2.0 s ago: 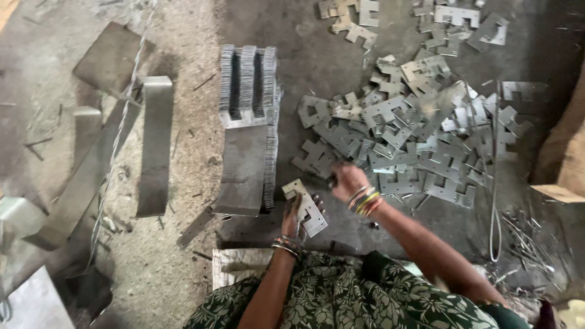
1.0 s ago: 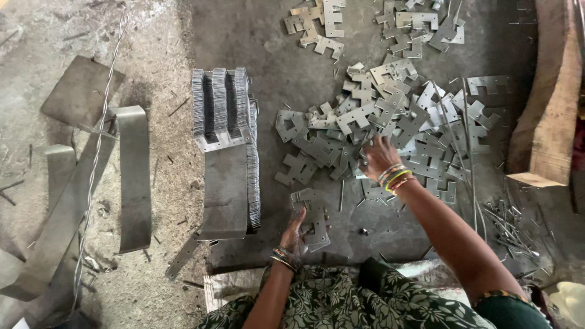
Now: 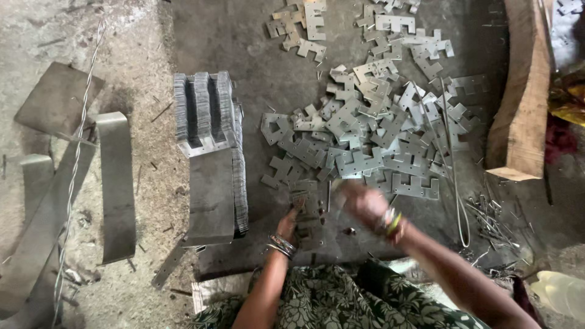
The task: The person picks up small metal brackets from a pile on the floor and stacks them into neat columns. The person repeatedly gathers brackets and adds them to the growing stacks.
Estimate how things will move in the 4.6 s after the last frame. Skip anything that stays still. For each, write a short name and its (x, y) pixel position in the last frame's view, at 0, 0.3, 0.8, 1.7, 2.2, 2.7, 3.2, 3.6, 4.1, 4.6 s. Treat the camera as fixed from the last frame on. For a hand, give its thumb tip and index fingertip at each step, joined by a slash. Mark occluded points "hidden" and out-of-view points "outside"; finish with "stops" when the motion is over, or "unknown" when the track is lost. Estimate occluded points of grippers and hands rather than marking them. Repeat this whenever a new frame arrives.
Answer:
bunch of E-shaped metal brackets: (306, 215) (309, 216) (307, 219) (305, 216) (297, 215) (296, 216) (287, 218) (288, 222) (295, 230) (302, 218)
left hand: (300, 200)/(314, 204) (304, 201)/(310, 199) (302, 203)/(305, 200) (303, 207)/(298, 198) (295, 202)/(297, 195) (272, 198)/(285, 195) (261, 201)/(287, 202) (271, 206)/(288, 202) (274, 211)/(287, 211) (287, 206)/(300, 205)
right hand: (353, 198)/(342, 187) (362, 167)/(352, 149) (350, 182)/(354, 158) (350, 152)/(372, 133) (358, 156)/(358, 144) (312, 180)/(313, 157) (307, 170)/(298, 151) (317, 167)/(309, 146) (355, 146)/(344, 126) (355, 147)/(346, 128)

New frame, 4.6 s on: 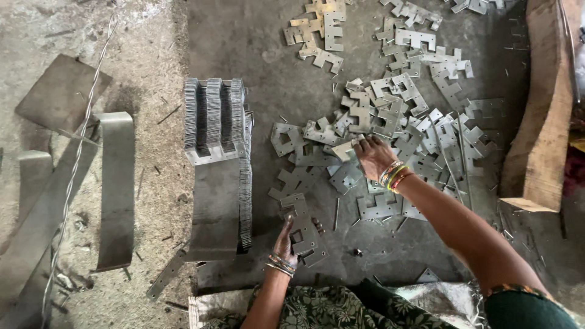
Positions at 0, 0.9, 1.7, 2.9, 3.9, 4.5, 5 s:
bunch of E-shaped metal brackets: (304, 230) (310, 227) (320, 211) (307, 214) (302, 221) stops
left hand: (290, 218)/(303, 217) (301, 217)/(311, 217) (309, 204)/(316, 204) (306, 205)/(312, 203) (299, 210)/(306, 209) (299, 213)/(306, 213) (284, 206)/(292, 206)
right hand: (364, 162)/(356, 142) (358, 124)/(366, 115) (336, 202)/(337, 185) (323, 212)/(324, 188) (349, 192)/(351, 170) (350, 200)/(345, 173) (370, 169)/(354, 152)

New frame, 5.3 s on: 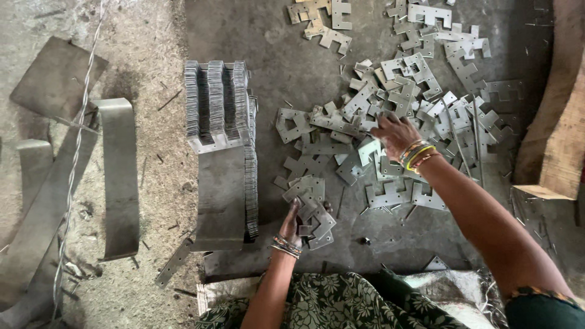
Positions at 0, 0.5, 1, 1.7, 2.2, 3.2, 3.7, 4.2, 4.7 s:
bunch of E-shaped metal brackets: (311, 210) (331, 203) (328, 203) (316, 211) (310, 208) (312, 213) (314, 206) (315, 211) (315, 211)
left hand: (295, 199)/(312, 195) (316, 199)/(315, 187) (329, 195)/(328, 187) (311, 202)/(325, 199) (303, 203)/(309, 199) (308, 206)/(320, 205) (303, 196)/(315, 191) (306, 198)/(313, 198) (304, 204)/(319, 199)
right hand: (386, 143)/(369, 133) (350, 198)/(344, 185) (341, 206)/(339, 189) (391, 170)/(378, 160) (367, 163)/(348, 151) (339, 151)/(333, 137) (355, 174)/(342, 159) (382, 142)/(403, 123) (372, 155)/(369, 134)

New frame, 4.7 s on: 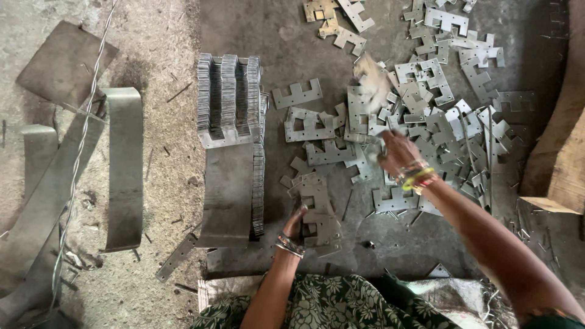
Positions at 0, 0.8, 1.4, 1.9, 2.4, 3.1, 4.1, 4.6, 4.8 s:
bunch of E-shaped metal brackets: (318, 212) (320, 210) (302, 216) (297, 223) (294, 224) (315, 222) (319, 220) (295, 146) (279, 148)
brass-tinted E-shaped bracket: (372, 80) (355, 103) stops
left hand: (307, 205)/(323, 200) (311, 203)/(317, 192) (291, 207)/(302, 200) (286, 216)/(299, 202) (281, 218)/(307, 209) (296, 208)/(319, 214) (311, 208)/(324, 204) (291, 173)/(286, 150) (263, 169)/(261, 150)
right hand: (379, 159)/(377, 138) (381, 154)/(381, 139) (346, 259)/(335, 247) (345, 261)/(329, 243) (370, 193)/(360, 184) (360, 209)/(348, 197) (332, 216)/(327, 193) (300, 165)/(310, 113) (266, 163)/(274, 124)

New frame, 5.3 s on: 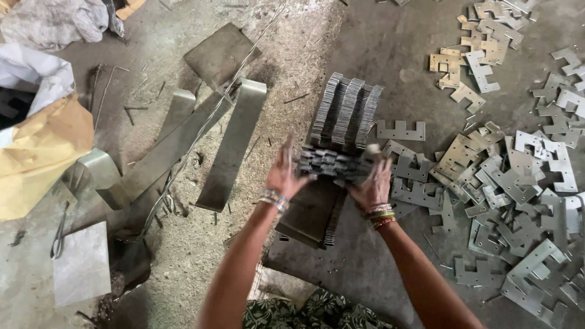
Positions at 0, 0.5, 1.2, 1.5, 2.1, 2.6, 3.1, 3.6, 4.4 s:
bunch of E-shaped metal brackets: (334, 164) (330, 159) (330, 156) (331, 156) (327, 155) (327, 155) (327, 157) (330, 156) (312, 163)
left hand: (313, 178)/(286, 132) (313, 175)/(294, 131) (320, 184)/(305, 133) (316, 177)/(303, 137) (296, 247)/(300, 230) (306, 244)/(311, 241) (301, 244)/(312, 245) (312, 179)/(295, 140) (409, 294)/(420, 274)
right hand: (343, 180)/(375, 148) (329, 183)/(374, 148) (330, 185)/(364, 150) (325, 181)/(363, 146) (320, 180)/(321, 148) (326, 176)/(321, 149) (329, 178)/(333, 148) (325, 168)/(367, 140) (520, 307)/(518, 279)

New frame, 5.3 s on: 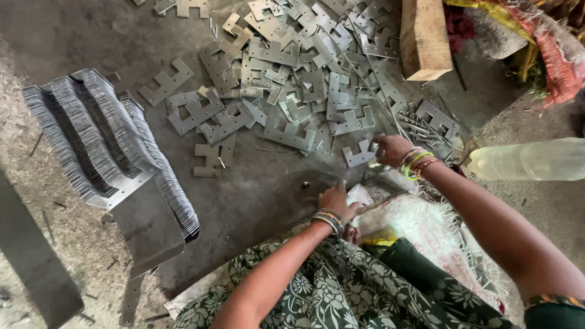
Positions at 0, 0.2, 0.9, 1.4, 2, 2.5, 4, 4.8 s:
bunch of E-shaped metal brackets: hidden hidden hidden hidden hidden (293, 144) (250, 169) (256, 170)
grey E-shaped metal bracket: (359, 154) (362, 152) (343, 141) (343, 141) (343, 141) hidden hidden hidden
white woven sack: (416, 233) (418, 229) (427, 237) (397, 217) stops
left hand: (360, 204)/(348, 187) (376, 220)/(376, 214) (385, 245)/(387, 239) (353, 204)/(349, 199) (309, 164)/(310, 156) (293, 155)/(279, 139) (230, 154)/(246, 151) (241, 160)/(260, 157)
right hand: (373, 159)/(369, 143) (382, 153)/(381, 142) (349, 204)/(341, 201) (374, 136)/(367, 125) (353, 160)/(338, 138) (362, 119)/(364, 113) (279, 145)/(255, 143) (296, 148)/(284, 139)

